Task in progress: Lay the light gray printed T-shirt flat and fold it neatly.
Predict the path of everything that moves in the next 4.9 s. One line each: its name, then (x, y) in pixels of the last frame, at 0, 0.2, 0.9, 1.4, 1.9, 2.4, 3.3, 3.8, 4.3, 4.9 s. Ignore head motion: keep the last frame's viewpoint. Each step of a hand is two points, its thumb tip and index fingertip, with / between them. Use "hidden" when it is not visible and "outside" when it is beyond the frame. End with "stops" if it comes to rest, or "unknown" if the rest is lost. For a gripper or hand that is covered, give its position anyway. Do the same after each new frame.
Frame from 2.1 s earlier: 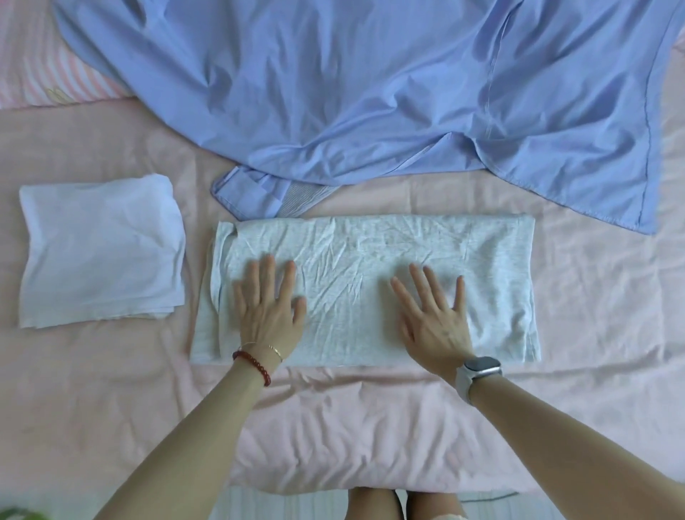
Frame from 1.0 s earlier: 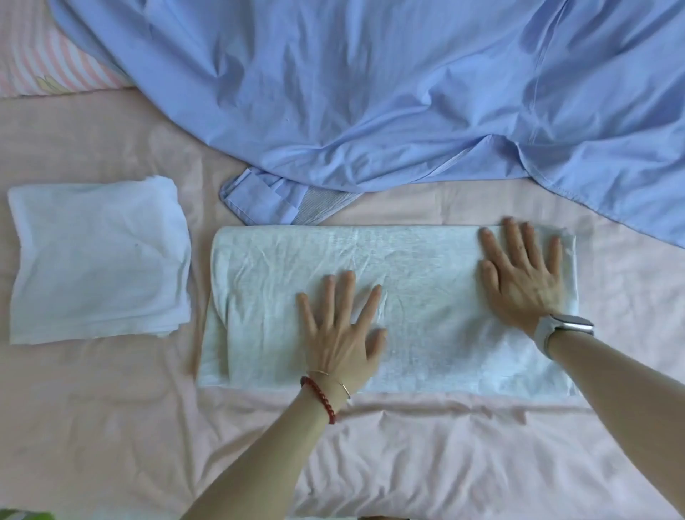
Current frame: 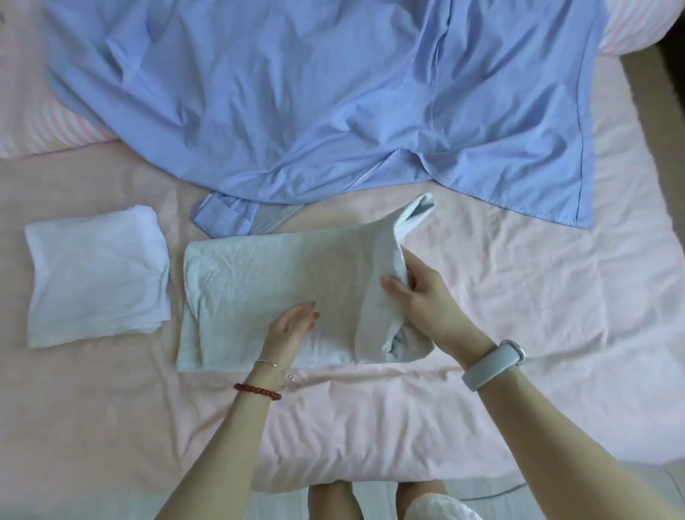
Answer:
light gray T-shirt: (316, 292) (268, 287) (250, 300) (261, 301) (258, 301) (255, 301) (255, 301) (262, 302) (217, 305) (99, 272)
left hand: (315, 308)/(320, 304) (177, 309)/(218, 306) (182, 313)/(185, 320) (193, 319)/(194, 330) (183, 323)/(182, 324) (214, 304)/(210, 273) (235, 323)/(224, 291) (199, 296)/(196, 292) (147, 293)/(142, 285) (32, 277)/outside
right hand: (382, 278)/(372, 250) (228, 306)/(216, 268) (286, 372)/(275, 319) (320, 354)/(286, 317) (262, 295)/(264, 264) (264, 296)/(268, 267) (275, 328)/(288, 299) (307, 288)/(316, 285) (259, 287)/(265, 264) (137, 273)/(153, 244)

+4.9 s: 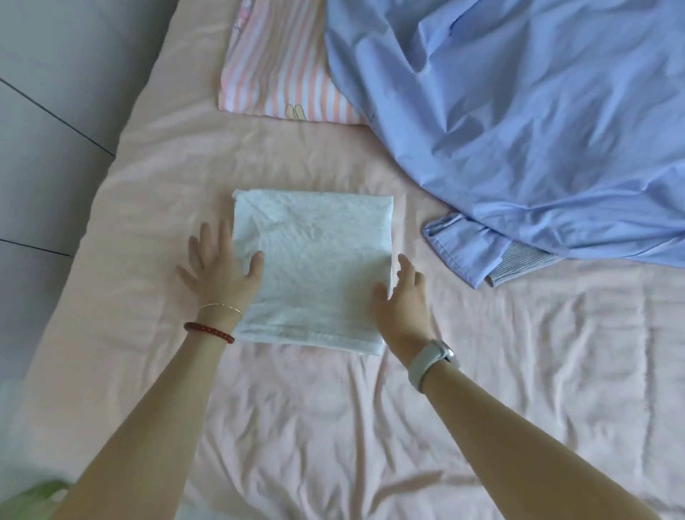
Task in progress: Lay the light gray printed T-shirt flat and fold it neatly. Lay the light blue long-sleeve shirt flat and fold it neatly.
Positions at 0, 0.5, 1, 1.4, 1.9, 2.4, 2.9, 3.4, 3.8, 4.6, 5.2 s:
light blue long-sleeve shirt: (546, 123) (546, 123) (546, 123) (572, 139) (547, 213) (526, 293) (511, 355) (534, 382) (599, 385) hidden hidden
left hand: (259, 253)/(224, 219) (304, 281)/(293, 247) (516, 278)/(527, 235) (594, 247)/(583, 244) outside (623, 395)/(629, 400) outside outside/(673, 310) outside unknown
right hand: (381, 286)/(397, 255) (347, 301)/(347, 259) (601, 332)/(628, 298) (646, 354)/(654, 323) outside outside outside outside outside unknown

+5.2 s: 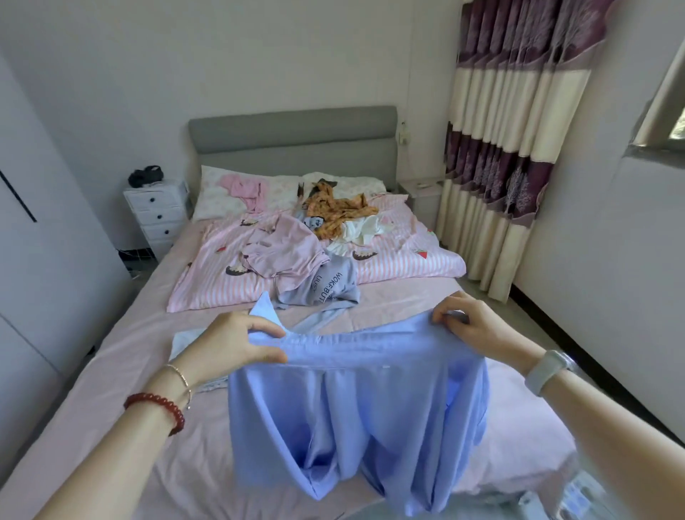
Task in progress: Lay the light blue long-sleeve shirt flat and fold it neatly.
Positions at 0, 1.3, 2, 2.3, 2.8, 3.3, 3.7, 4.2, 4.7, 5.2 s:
light blue long-sleeve shirt: (359, 407) (365, 361) (379, 232) (382, 268) (381, 345) (378, 348) (376, 346) (377, 348) (378, 354) (374, 349)
left hand: (286, 361)/(287, 341) (298, 260)/(302, 263) (306, 86)/(309, 96) (345, 180)/(346, 184) (336, 343)/(327, 343) (304, 381)/(306, 384) (312, 380)/(308, 376) (339, 389)/(336, 392) (359, 391)/(345, 402) (304, 367)/(308, 372)
right hand: (449, 322)/(433, 326) (444, 256)/(436, 251) (452, 79)/(445, 73) (404, 175)/(403, 172) (389, 332)/(385, 332) (350, 384)/(343, 378) (382, 384)/(380, 374) (396, 386)/(394, 387) (407, 406)/(412, 409) (403, 384)/(403, 389)

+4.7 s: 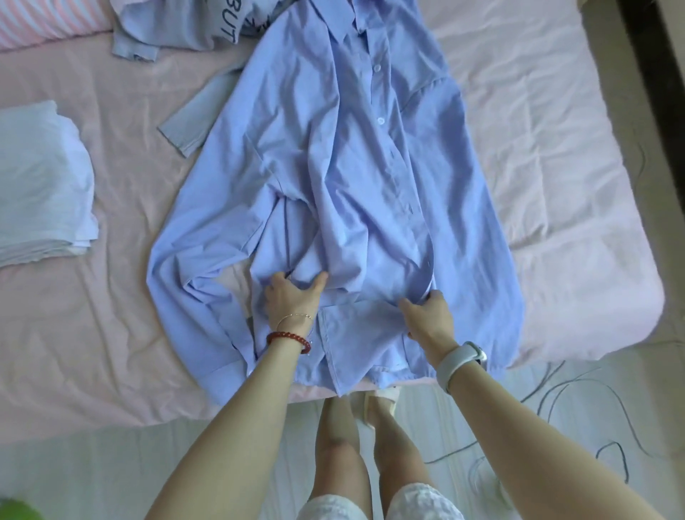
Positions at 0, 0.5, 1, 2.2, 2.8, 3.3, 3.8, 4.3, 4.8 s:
light blue long-sleeve shirt: (359, 193) (347, 206) (344, 212) (332, 209) (357, 201) (348, 193) (359, 198) (378, 202) (413, 194)
left hand: (317, 270)/(294, 280) (178, 256)/(188, 270) (200, 332)/(175, 326) (307, 311)/(298, 316) (493, 288)/(480, 250) (357, 309)/(328, 295) (327, 303)/(321, 321) (356, 325)/(359, 339) (373, 313)/(384, 320)
right hand: (403, 301)/(411, 305) (404, 292)/(401, 313) (397, 348)/(396, 340) (479, 315)/(514, 304) outside (475, 300)/(467, 306) (492, 294)/(495, 310) (514, 301)/(535, 299) (653, 286)/(637, 286)

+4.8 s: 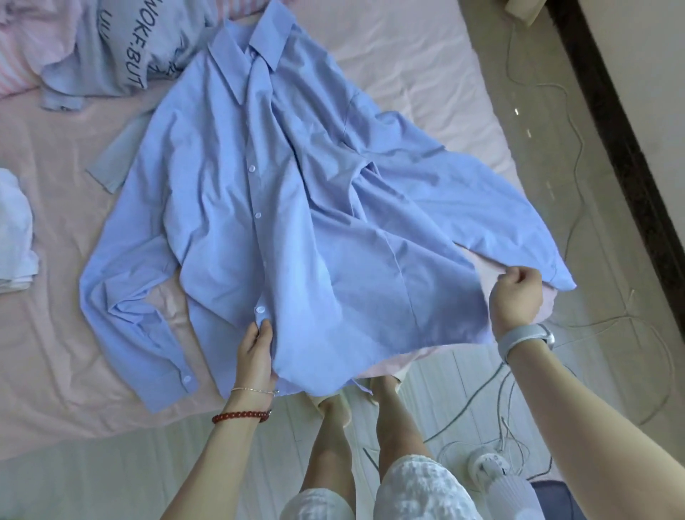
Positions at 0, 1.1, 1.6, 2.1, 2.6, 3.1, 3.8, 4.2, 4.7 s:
light blue long-sleeve shirt: (294, 209) (325, 213) (319, 213) (319, 208) (322, 214) (323, 213) (306, 220) (298, 197) (289, 197)
left hand: (269, 317)/(275, 323) (362, 314)/(355, 314) (382, 312)/(382, 327) (332, 303)/(334, 308) (360, 330)/(356, 339) (300, 235)/(299, 231) (241, 163)/(222, 142) (240, 77)/(242, 42) (216, 51)/(219, 35)
right hand: (516, 271)/(509, 271) (536, 271)/(538, 261) (434, 321)/(417, 288) (505, 310)/(504, 284) (550, 324)/(540, 311) (401, 227)/(388, 201) (274, 92)/(281, 85) (290, 70)/(286, 73) (267, 88)/(254, 82)

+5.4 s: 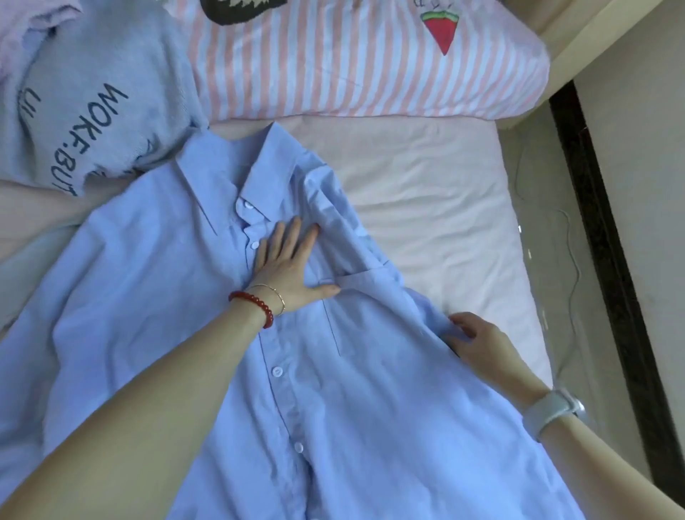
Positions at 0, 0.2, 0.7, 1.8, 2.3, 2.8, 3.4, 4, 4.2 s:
light blue long-sleeve shirt: (284, 391) (293, 403) (332, 376) (398, 396) (304, 422) (280, 410) (272, 417) (289, 385) (280, 394)
left hand: (337, 285)/(312, 221) (336, 281)/(313, 213) (445, 247)/(446, 211) (464, 239)/(466, 235) (139, 390)/(191, 382) (142, 315)/(153, 320) (218, 318)/(217, 324) (170, 420)/(169, 396) (205, 419)/(189, 439)
right hand: (443, 336)/(437, 331) (507, 303)/(498, 308) (546, 256)/(550, 229) (609, 225)/(596, 213) (392, 427)/(365, 395) (302, 401)/(306, 368) (302, 385)/(290, 399) (280, 461)/(257, 434) (293, 466)/(273, 442)

